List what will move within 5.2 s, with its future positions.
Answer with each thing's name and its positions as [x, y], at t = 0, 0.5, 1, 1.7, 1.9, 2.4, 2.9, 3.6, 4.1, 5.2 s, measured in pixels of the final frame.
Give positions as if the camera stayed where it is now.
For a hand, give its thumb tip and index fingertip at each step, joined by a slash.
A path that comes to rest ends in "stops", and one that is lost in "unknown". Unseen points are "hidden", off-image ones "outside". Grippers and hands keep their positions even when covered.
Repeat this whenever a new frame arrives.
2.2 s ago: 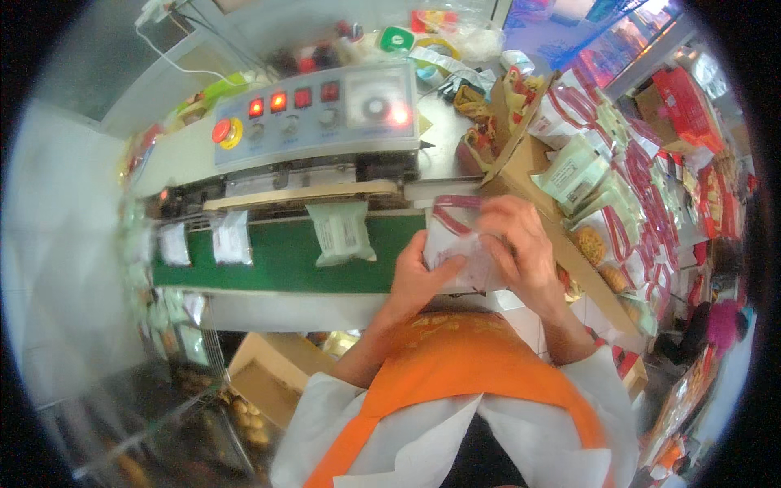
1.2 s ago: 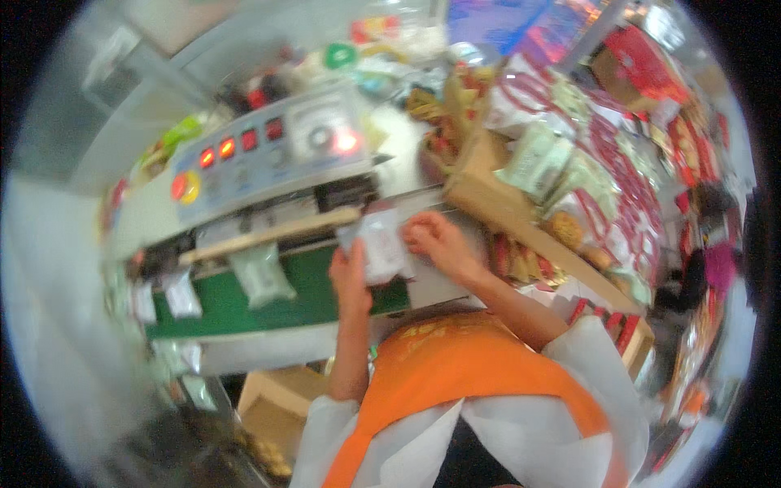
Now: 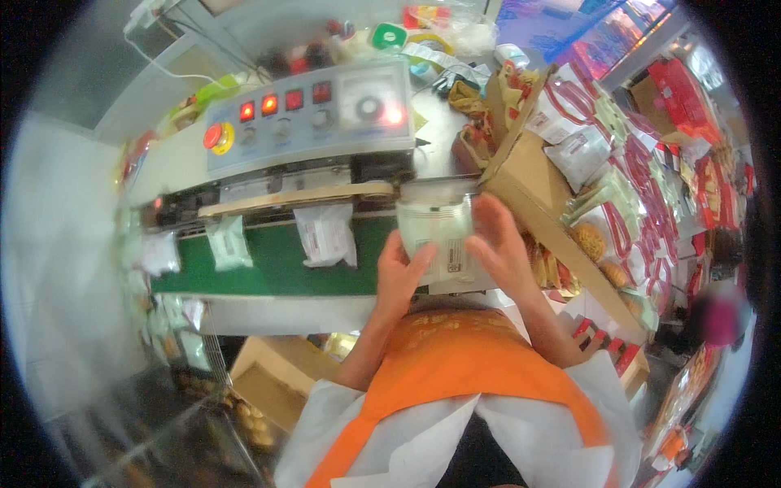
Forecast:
pale green mooncake packet: [436, 239] [413, 228] [405, 224] [188, 262] stops
white and maroon mooncake packet: [598, 234] [598, 234] [598, 234] [570, 261] [494, 290] [454, 235] [419, 227] [385, 226] [276, 244] [276, 244]
pale green mooncake packet: [598, 199] [598, 199] [598, 199] [598, 199] [598, 199] [598, 199] [598, 199] [598, 214] [548, 273] [417, 226]
left hand: [436, 246]/[427, 232] [404, 223]/[404, 224] [360, 235]/[346, 224] [472, 230]/[504, 205] [494, 279]/[521, 285] [457, 249]/[441, 230] [411, 222]/[408, 222] [378, 252]/[361, 231] [470, 253]/[496, 214] unknown
right hand: [470, 232]/[472, 211] [444, 203]/[433, 207] [512, 248]/[511, 231] [592, 297]/[601, 280] [537, 303]/[534, 287] [482, 229]/[472, 217] [446, 201]/[435, 204] [619, 216]/[624, 209] [596, 273]/[580, 273] [445, 203]/[435, 210]

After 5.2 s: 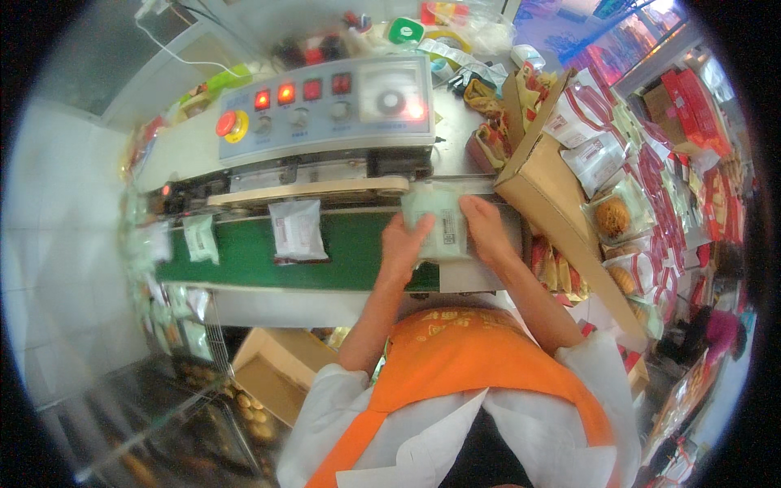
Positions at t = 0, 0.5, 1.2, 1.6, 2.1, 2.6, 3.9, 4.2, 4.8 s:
pale green mooncake packet: [436, 222] [414, 217] [284, 245] stops
pale green mooncake packet: [616, 213] [616, 213] [612, 214] [630, 197] [483, 242] [442, 221] [321, 223] stops
white and maroon mooncake packet: [630, 274] [630, 274] [630, 274] [630, 274] [630, 274] [630, 274] [651, 277] [530, 325] [439, 227]
right hand: [463, 200]/[452, 207] [528, 243]/[521, 230] [628, 217]/[637, 205] [658, 240]/[658, 231] [535, 207]/[512, 194] [469, 201]/[458, 207] [654, 321]/[660, 308] [565, 286]/[544, 263] [466, 200]/[457, 209]

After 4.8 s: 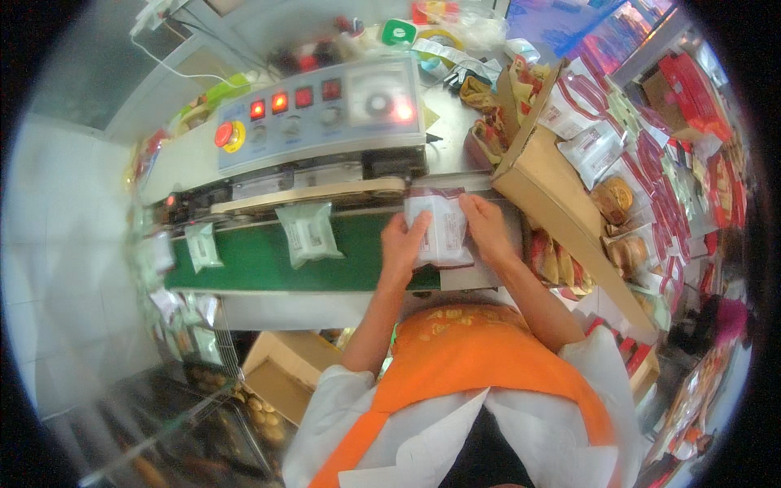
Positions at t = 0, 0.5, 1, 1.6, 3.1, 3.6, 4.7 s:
white and maroon mooncake packet: [437, 227] [410, 225] [380, 224] [264, 239] stops
white and maroon mooncake packet: [570, 109] [570, 109] [592, 101] [457, 231] [198, 250] stops
white and maroon mooncake packet: [591, 151] [591, 151] [591, 151] [591, 151] [591, 151] [591, 151] [584, 169]
left hand: [427, 215]/[422, 216] [389, 221]/[382, 214] [402, 249]/[387, 225] [452, 240]/[445, 222] [363, 245]/[347, 229] [397, 250]/[389, 232] [414, 251]/[416, 240]
right hand: [463, 198]/[455, 208] [477, 224]/[469, 216] [610, 111]/[611, 101] [490, 222]/[490, 197] [604, 143]/[602, 129] [604, 137]/[611, 127] [590, 141]/[595, 144]

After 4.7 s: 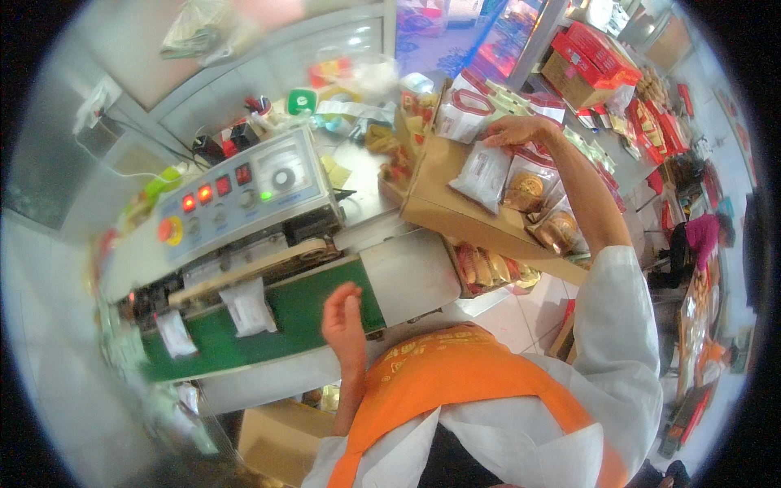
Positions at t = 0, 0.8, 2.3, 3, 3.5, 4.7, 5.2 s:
white and maroon mooncake packet: [483, 173] [383, 271] [372, 292] [349, 270] [349, 266] [315, 274] [183, 321]
left hand: [350, 299]/[349, 288] [393, 283]/[384, 276] [389, 303]/[377, 283] [355, 267]/[354, 264] [358, 264]/[357, 261] [338, 285]/[320, 268] [362, 281]/[350, 261]
right hand: [488, 146]/[495, 146] [421, 279]/[421, 248] [404, 273]/[397, 260] [386, 235]/[378, 240] [391, 231]/[381, 236] [541, 179]/[543, 173] [529, 169]/[527, 155]

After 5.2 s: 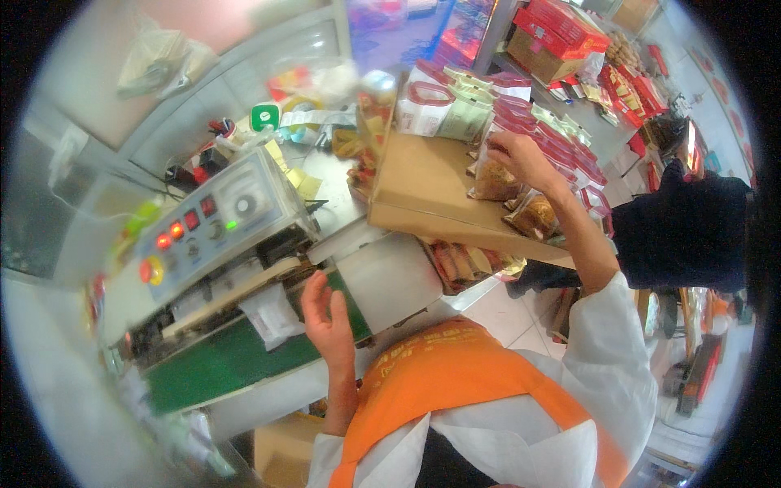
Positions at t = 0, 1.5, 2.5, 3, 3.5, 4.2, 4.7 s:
white and maroon mooncake packet: [494, 173] [332, 282] [158, 359] stops
white and maroon mooncake packet: [425, 107] [425, 107] [410, 121] [391, 280] [374, 278] [372, 261] [359, 275]
left hand: [337, 296]/[322, 278] [329, 285]/[328, 285] [320, 319]/[297, 303] [396, 295]/[398, 270] [363, 283]/[363, 273] [350, 306]/[345, 291] [336, 318]/[328, 308]
right hand: [495, 154]/[491, 141] [351, 252]/[345, 260] [449, 113]/[444, 106] [397, 243]/[370, 232] [409, 216]/[380, 204] [392, 221]/[379, 221] [379, 243]/[367, 244]

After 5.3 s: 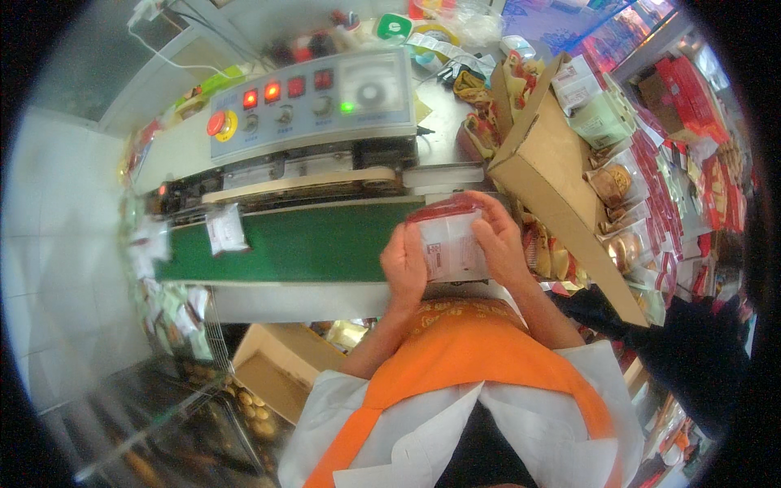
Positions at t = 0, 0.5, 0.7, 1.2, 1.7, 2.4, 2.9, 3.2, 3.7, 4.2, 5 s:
white and maroon mooncake packet: [448, 242] [432, 218] [425, 214] [403, 214] [383, 209] [279, 209] stops
pale green mooncake packet: [603, 121] [603, 121] [603, 121] [603, 121] [604, 120] [443, 217] [429, 213] [417, 213] [384, 214] stops
white and maroon mooncake packet: [575, 83] [575, 83] [575, 83] [575, 83] [575, 83] [575, 83] [575, 83] [575, 83] [585, 94] [559, 153] [438, 219]
left hand: [410, 226]/[418, 225] [425, 216]/[417, 210] [418, 210]/[412, 206] [381, 212]/[368, 209] [383, 231]/[371, 214] [442, 238]/[434, 222] [421, 214]/[417, 212] [405, 211]/[401, 210] [355, 235]/[339, 220] [459, 244]/[420, 181] [428, 210]/[426, 212]
right hand: [474, 216]/[464, 204] [463, 191]/[455, 193] [456, 187]/[448, 190] [463, 216]/[456, 211] [616, 125]/[623, 125] [485, 219]/[499, 180] [457, 183]/[444, 190] [454, 188]/[443, 196] [604, 79]/[612, 79] [602, 182]/[606, 168] [463, 189]/[452, 193]

